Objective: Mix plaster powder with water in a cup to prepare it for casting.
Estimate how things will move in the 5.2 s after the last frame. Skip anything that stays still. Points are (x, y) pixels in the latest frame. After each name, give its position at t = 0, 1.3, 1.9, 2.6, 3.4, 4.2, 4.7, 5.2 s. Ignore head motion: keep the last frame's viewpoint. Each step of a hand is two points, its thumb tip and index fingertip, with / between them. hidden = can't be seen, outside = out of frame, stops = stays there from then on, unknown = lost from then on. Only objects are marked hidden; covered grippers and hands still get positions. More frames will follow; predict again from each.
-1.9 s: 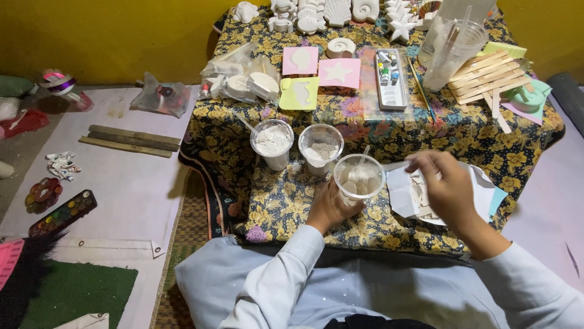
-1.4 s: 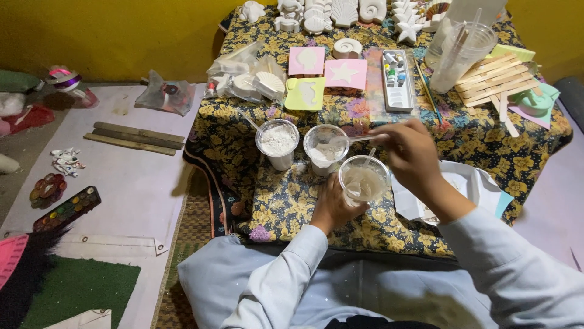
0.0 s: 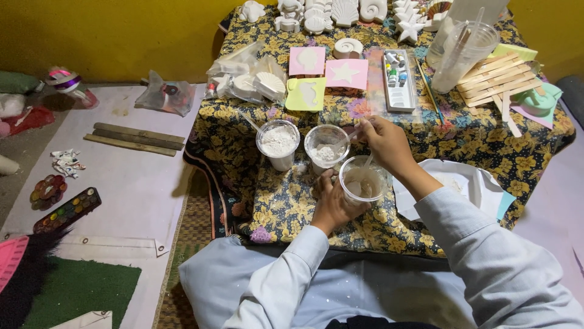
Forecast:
clear plastic mixing cup: (363, 182) (363, 182) (363, 185) (362, 180) (358, 183) (356, 189) (360, 188) (371, 199)
clear plastic spoon: (349, 138) (382, 174) (340, 148) (380, 135) (355, 142) stops
clear plastic water bottle: (467, 16) (467, 16) (467, 16) (467, 16) (467, 16) outside outside outside
left hand: (368, 211)/(350, 179) (373, 207)/(347, 178) (371, 209)/(344, 174) (370, 207)/(350, 179) (370, 204)/(352, 181) (371, 208)/(352, 185) (371, 208)/(354, 182) (379, 215)/(361, 185)
right hand: (363, 119)/(357, 132) (396, 170)/(394, 172) (343, 137)/(345, 147) (424, 116)/(407, 120) (515, 6)/outside (472, 6)/outside outside (545, 169)/(583, 83)

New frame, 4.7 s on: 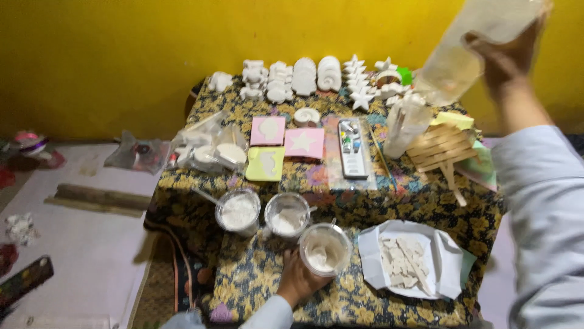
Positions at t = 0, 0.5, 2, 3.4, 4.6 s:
clear plastic mixing cup: (325, 250) (334, 266) (340, 268) (325, 275) (347, 293)
clear plastic spoon: (331, 228) hidden hidden hidden (348, 286)
clear plastic water bottle: (474, 44) (505, 195) (408, 248) (419, 77) (421, 95)
left hand: (336, 273)/(319, 244) (342, 285)/(324, 249) (345, 299)/(327, 249) (339, 302)/(326, 261) (351, 312)/(341, 266)
right hand: (465, 35)/(541, 5) (481, 247)/(498, 167) (417, 287)/(421, 220) (403, 84)/(449, 42) (363, 284)/(362, 257)

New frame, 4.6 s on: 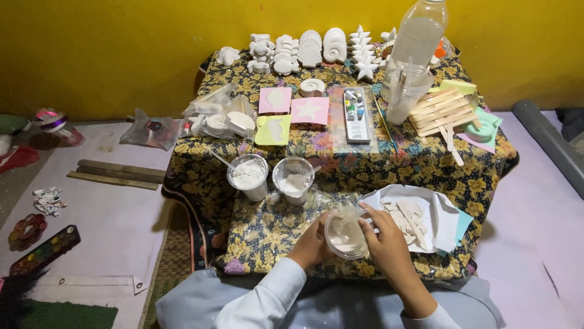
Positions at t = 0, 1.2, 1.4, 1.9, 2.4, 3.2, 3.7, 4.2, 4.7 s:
clear plastic mixing cup: (347, 234) (346, 218) (346, 218) (345, 216) (344, 211) stops
clear plastic spoon: (347, 226) (349, 223) (347, 222) (344, 221) (343, 209) (343, 206) (343, 203) (344, 203) (341, 209)
left hand: (349, 248)/(341, 212) (348, 238)/(336, 202) (348, 238)/(336, 202) (349, 240)/(336, 200) (354, 238)/(334, 201) (352, 233)/(334, 200) stops
right hand: (360, 221)/(360, 201) (354, 229)/(354, 227) (351, 218)/(351, 216) (351, 219)/(347, 219) (349, 207)/(349, 209) (347, 206)/(348, 212) (349, 202)/(349, 206) (348, 202)/(348, 209) (343, 210)/(347, 214)

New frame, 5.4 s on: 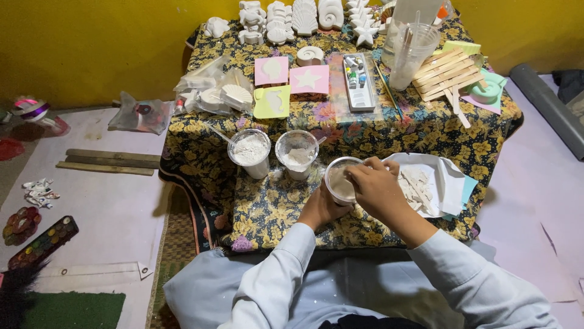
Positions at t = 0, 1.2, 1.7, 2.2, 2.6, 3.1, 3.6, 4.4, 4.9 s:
clear plastic mixing cup: (344, 181) (343, 180) (344, 180) (344, 180) (347, 184) (345, 182) (343, 180) (349, 189) (348, 193)
clear plastic spoon: (345, 175) (343, 175) (343, 175) (346, 177) (351, 182) (348, 177) (343, 181) (349, 191) (349, 197)
left hand: (359, 205)/(338, 172) (359, 207)/(336, 173) (358, 206)/(336, 173) (357, 209)/(333, 172) (360, 205)/(336, 174) (359, 204)/(334, 171) (358, 203)/(335, 173) (351, 206)/(336, 176) (345, 201)/(339, 174)
right hand: (348, 178)/(349, 181) (350, 177)/(350, 183) (348, 177)/(347, 181) (351, 177)/(354, 185) (361, 173)/(360, 183) (354, 178)/(353, 185) (345, 180)/(348, 181) (360, 190)/(356, 191) (354, 198)/(355, 199)

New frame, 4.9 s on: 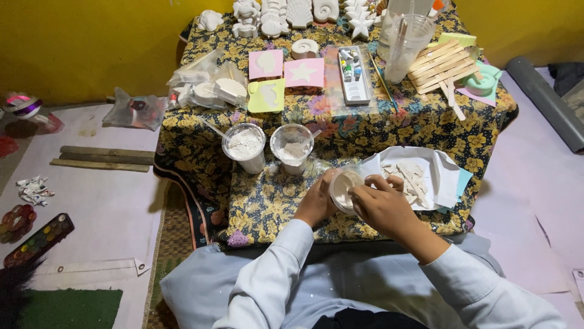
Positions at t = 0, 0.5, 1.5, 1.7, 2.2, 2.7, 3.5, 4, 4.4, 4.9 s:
clear plastic mixing cup: (347, 190) (350, 188) (353, 188) (352, 184) (344, 177) stops
clear plastic spoon: (348, 194) (360, 184) (366, 202) (373, 198) (375, 177) (358, 159) (340, 153) (330, 145) (327, 142) (336, 145)
left hand: (344, 198)/(338, 171) (347, 201)/(338, 170) (350, 206)/(340, 171) (349, 208)/(338, 170) (356, 209)/(317, 166) (353, 163)/(354, 156) (344, 154)/(340, 147) (331, 146)/(325, 142) (326, 139)/(321, 136) (334, 134)/(328, 132)
right hand: (352, 195)/(354, 196) (382, 183)/(371, 182) (383, 215)/(379, 207) (400, 219)/(389, 210) (412, 182)/(398, 178) (363, 152)/(357, 143) outside unknown

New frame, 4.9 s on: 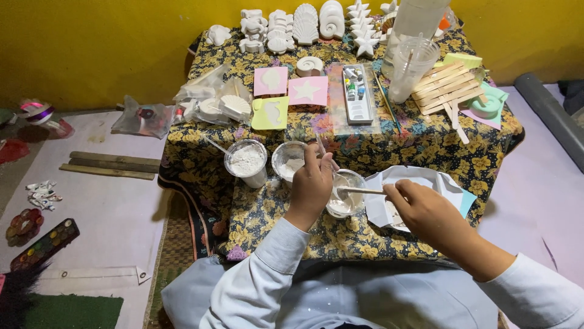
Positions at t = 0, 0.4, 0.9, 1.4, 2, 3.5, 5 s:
clear plastic spoon: (331, 165) (328, 167) (331, 166) (334, 168) (336, 166) (329, 169) (306, 189)
wooden craft stick: (363, 190) (365, 190) (360, 190) (363, 196) (363, 183) (380, 184) (361, 190)
left hand: (329, 155)/(324, 152) (321, 150)/(320, 147) (327, 150)/(324, 147) (332, 150)/(328, 148) (336, 151)/(332, 148) (317, 159)/(318, 159) (306, 197)/(301, 193)
right hand: (400, 198)/(387, 186) (405, 201)/(386, 190) (400, 195)/(378, 186) (403, 197)/(378, 187) (404, 190)/(377, 179) (407, 198)/(394, 183) (375, 215)/(372, 199)

